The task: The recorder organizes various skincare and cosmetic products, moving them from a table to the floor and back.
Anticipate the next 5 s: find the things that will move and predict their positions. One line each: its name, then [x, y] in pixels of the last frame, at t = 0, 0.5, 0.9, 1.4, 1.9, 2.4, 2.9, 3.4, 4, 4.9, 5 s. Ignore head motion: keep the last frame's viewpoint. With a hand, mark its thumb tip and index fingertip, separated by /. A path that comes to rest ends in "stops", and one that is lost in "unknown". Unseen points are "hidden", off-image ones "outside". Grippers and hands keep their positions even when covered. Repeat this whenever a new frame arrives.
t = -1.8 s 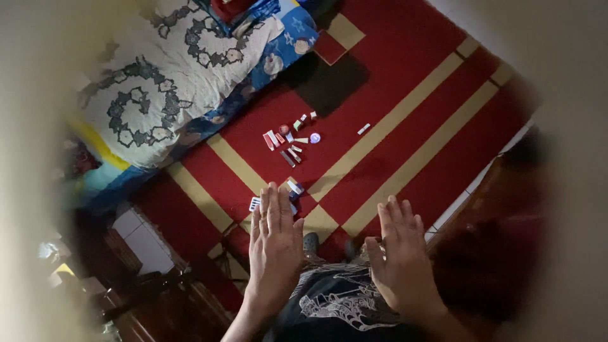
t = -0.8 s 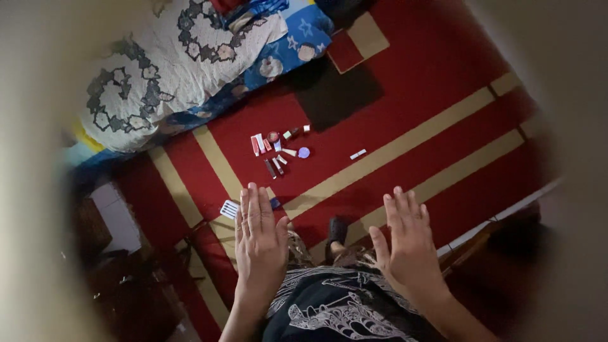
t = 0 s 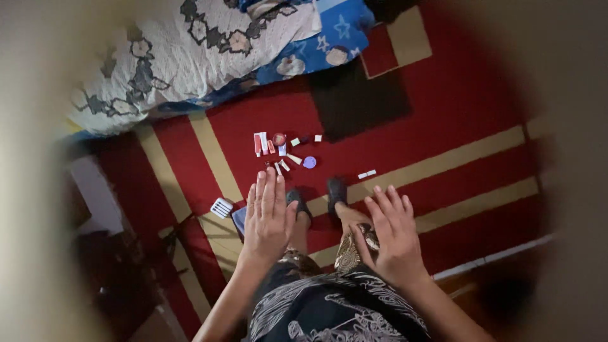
mint green box: [295, 142] [295, 142] [295, 142] [295, 142] [295, 142] [298, 141] [290, 144] [279, 149] [256, 216] [212, 300] [210, 311]
small bottle with black cap: [306, 139] [306, 139] [306, 139] [306, 139] [306, 139] [306, 139] [303, 137] [305, 143] [320, 192] [304, 201] [301, 202]
left hand: [294, 203]/[277, 176] [303, 155]/[290, 138] [296, 145]/[284, 130] [296, 152]/[286, 136] [298, 148]/[290, 135] [296, 145]/[292, 136] [292, 153]/[286, 143] [283, 163]/[276, 148] [262, 234]/[252, 204] [229, 313]/[206, 292] [229, 322]/[201, 304]
right hand: [355, 227]/[371, 197] [336, 153]/[336, 130] [317, 145]/[315, 128] [309, 142]/[307, 132] [316, 138]/[315, 137] [320, 137]/[309, 134] [315, 138]/[307, 134] [318, 154]/[311, 138] [354, 198]/[324, 179] [336, 181]/[306, 180] [334, 193]/[298, 183]

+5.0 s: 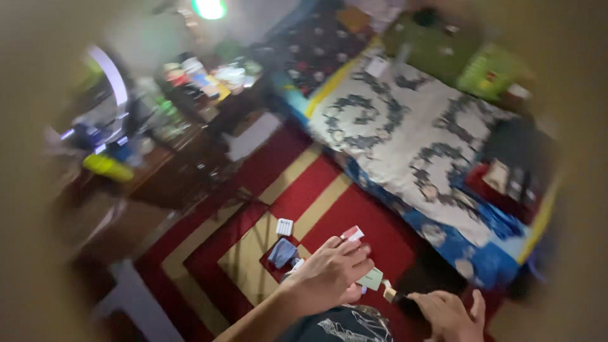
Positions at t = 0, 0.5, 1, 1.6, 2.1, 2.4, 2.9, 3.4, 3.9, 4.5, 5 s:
mint green box: [371, 278] [272, 327] outside outside outside outside outside outside outside outside outside
small bottle with black cap: [399, 300] [352, 288] [260, 295] [121, 305] outside outside outside outside outside outside outside
left hand: [357, 296]/[367, 269] [277, 337]/[272, 309] outside outside outside outside outside outside outside outside outside
right hand: [425, 325]/[409, 289] [359, 284]/[364, 275] [270, 295]/[257, 279] [131, 309]/[121, 290] [4, 273]/outside outside outside outside outside outside outside

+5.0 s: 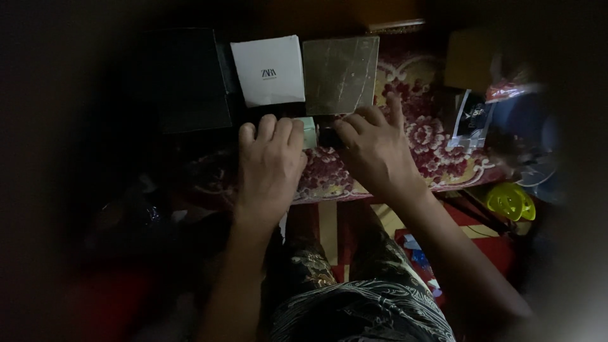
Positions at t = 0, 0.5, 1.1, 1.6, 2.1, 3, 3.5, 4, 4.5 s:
mint green box: [307, 132] [307, 130] [307, 131] [301, 145] [301, 145] [301, 145] hidden hidden hidden
left hand: [300, 150]/[297, 124] [297, 141]/[296, 118] [296, 147]/[295, 116] [344, 256]/[326, 208] outside outside outside outside outside
right hand: [343, 143]/[339, 126] [346, 133]/[339, 118] [340, 150]/[339, 115] [441, 280]/[459, 221] outside outside outside outside outside

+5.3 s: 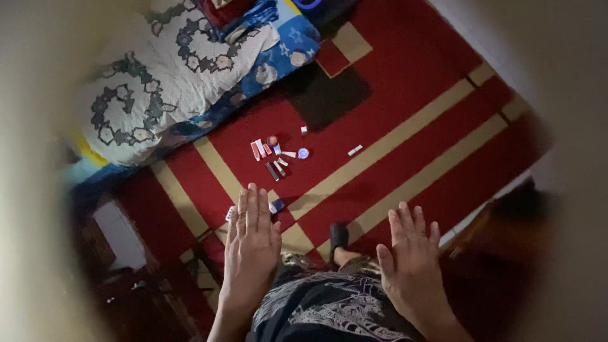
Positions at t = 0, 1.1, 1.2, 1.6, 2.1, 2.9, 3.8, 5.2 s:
round purple container: [303, 153] [303, 153] [303, 153] [303, 153] [303, 153] [303, 153] [302, 153] [293, 141]
left hand: [276, 226]/[260, 192] [273, 117]/[255, 95] [275, 114]/[257, 94] [283, 112]/[265, 100] [294, 140]/[282, 132] [295, 154]/[286, 150] [298, 149]/[284, 145] [292, 140]/[290, 140]
right hand: [381, 245]/[395, 214] [321, 106]/[323, 81] [319, 104]/[318, 78] [311, 100]/[307, 73] [308, 136]/[305, 122] [310, 166]/[304, 151] [306, 158]/[301, 144] [307, 140]/[303, 124]

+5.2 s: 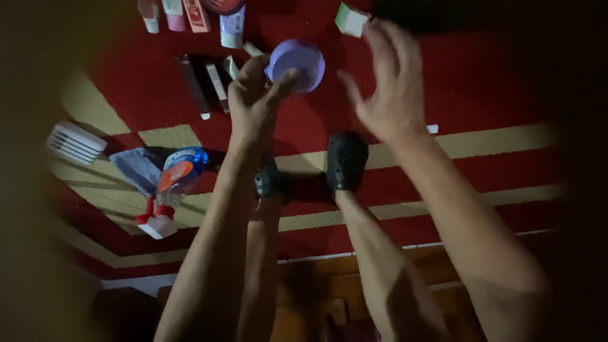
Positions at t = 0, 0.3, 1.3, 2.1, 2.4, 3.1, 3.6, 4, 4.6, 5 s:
round purple container: [295, 66] [296, 52] outside hidden hidden hidden outside outside outside outside
small white and green box: [351, 21] [351, 21] hidden hidden hidden hidden outside outside outside outside
left hand: [292, 74]/[286, 56] [291, 59]/[287, 50] outside unknown
right hand: [340, 83]/[369, 34] [362, 44]/[373, 19] unknown

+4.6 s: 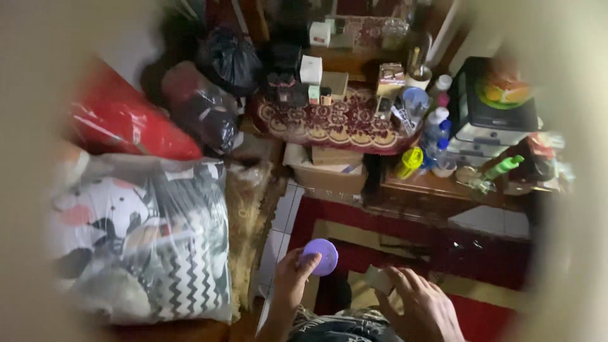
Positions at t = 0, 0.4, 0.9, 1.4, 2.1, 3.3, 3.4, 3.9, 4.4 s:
round purple container: [319, 257] [305, 202] [300, 132] [305, 114] [310, 119] [311, 123] [311, 123] [310, 109] [310, 110]
small white and green box: [379, 279] [366, 198] [339, 131] [339, 94] [330, 101] [327, 115] [325, 112] [326, 118] [327, 117]
left hand: [317, 256]/[308, 253] [303, 196]/[302, 201] [297, 127]/[300, 130] [302, 110]/[302, 112] [308, 118]/[305, 120] [310, 125]/[305, 123] [311, 125]/[305, 123] [309, 116]/[307, 112] [321, 115]/[319, 110]
right hand: [380, 292]/[387, 264] [364, 212]/[371, 186] [336, 140]/[344, 122] [338, 101]/[344, 87] [329, 107]/[332, 97] [325, 124]/[335, 105] [322, 119]/[335, 103] [327, 125]/[332, 109] [327, 123]/[335, 111]

